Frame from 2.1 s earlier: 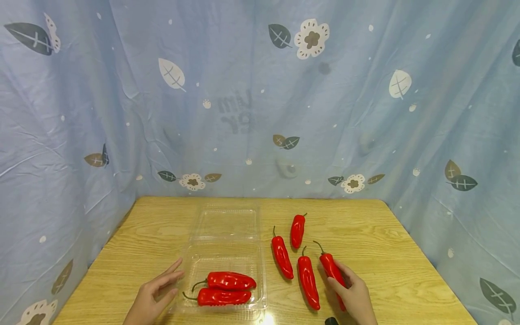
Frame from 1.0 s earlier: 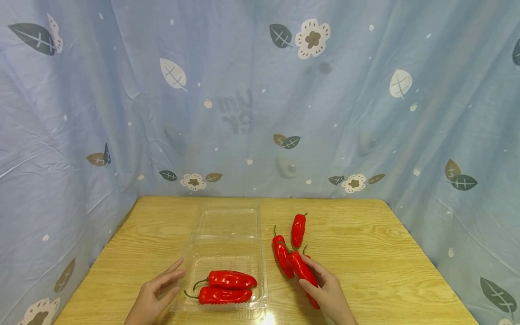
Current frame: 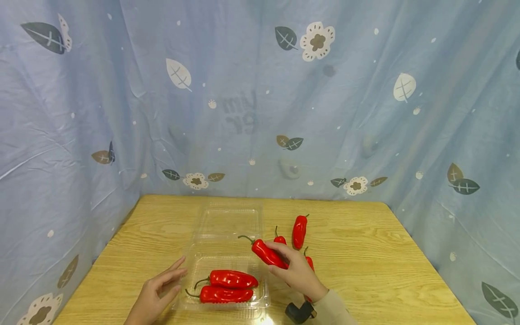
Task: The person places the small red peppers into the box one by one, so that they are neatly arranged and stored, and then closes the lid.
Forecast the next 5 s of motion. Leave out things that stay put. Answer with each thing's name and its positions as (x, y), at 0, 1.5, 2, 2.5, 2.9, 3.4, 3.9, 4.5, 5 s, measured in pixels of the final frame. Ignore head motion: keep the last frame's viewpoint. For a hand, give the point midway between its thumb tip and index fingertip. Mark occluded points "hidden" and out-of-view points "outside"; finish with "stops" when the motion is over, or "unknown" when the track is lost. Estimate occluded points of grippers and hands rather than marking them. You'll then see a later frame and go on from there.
red chili pepper: (270, 255) (241, 256) (234, 259) (234, 263) (235, 264) stops
right hand: (267, 257) (235, 258) (229, 262) (228, 266) (228, 267) (228, 268) (230, 267) (231, 258) (245, 245)

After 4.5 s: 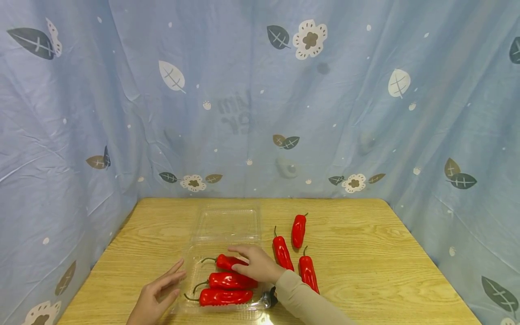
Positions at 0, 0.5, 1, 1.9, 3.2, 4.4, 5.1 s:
red chili pepper: (309, 278) (309, 278) (309, 278) (309, 278) (313, 276) (317, 274) (319, 271)
right hand: (229, 260) (243, 246) (270, 241) (308, 260) (309, 269) (315, 269) (319, 268)

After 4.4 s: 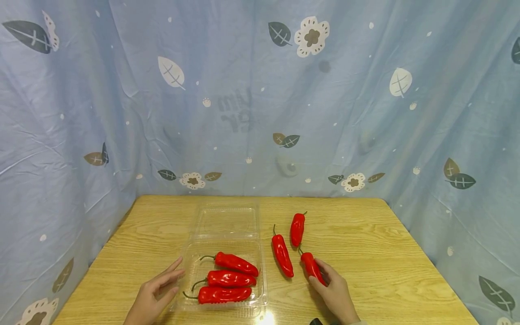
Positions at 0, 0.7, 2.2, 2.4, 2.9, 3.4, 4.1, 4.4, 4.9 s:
red chili pepper: (316, 273) (318, 270) (302, 263) (297, 261) (283, 256) (268, 256) (245, 262) (236, 266) (230, 279)
right hand: (313, 268) (317, 267) (301, 259) (297, 258) (283, 255) (266, 255) (243, 261) (234, 267) (225, 279)

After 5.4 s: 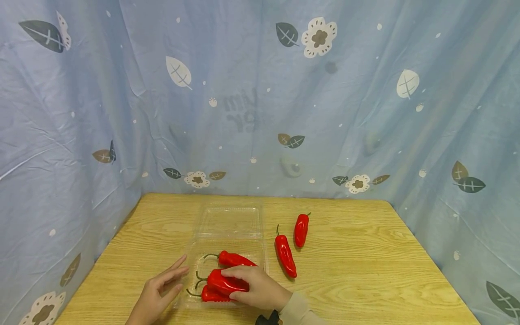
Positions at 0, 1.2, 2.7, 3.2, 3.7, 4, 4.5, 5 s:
right hand: (224, 287) (223, 287) (268, 249) (291, 236) (305, 231) stops

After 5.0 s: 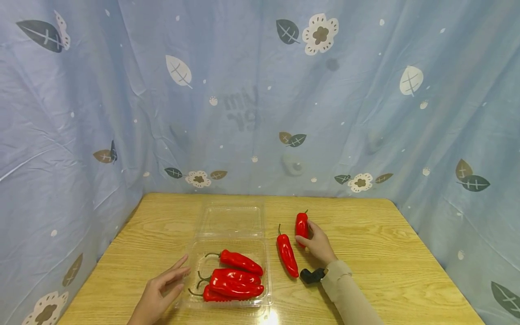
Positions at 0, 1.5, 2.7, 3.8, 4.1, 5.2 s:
red chili pepper: (302, 229) (306, 226) (289, 226) (254, 241) (247, 248) (233, 269)
right hand: (304, 229) (309, 226) (291, 226) (258, 243) (250, 250) (234, 270)

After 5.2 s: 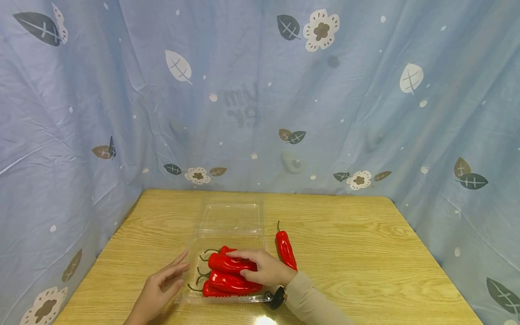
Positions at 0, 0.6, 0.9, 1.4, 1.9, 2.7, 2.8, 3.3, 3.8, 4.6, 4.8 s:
right hand: (234, 266) (235, 268) (234, 268) (234, 265) (241, 255) (271, 242) (275, 241) (286, 242) (286, 246) stops

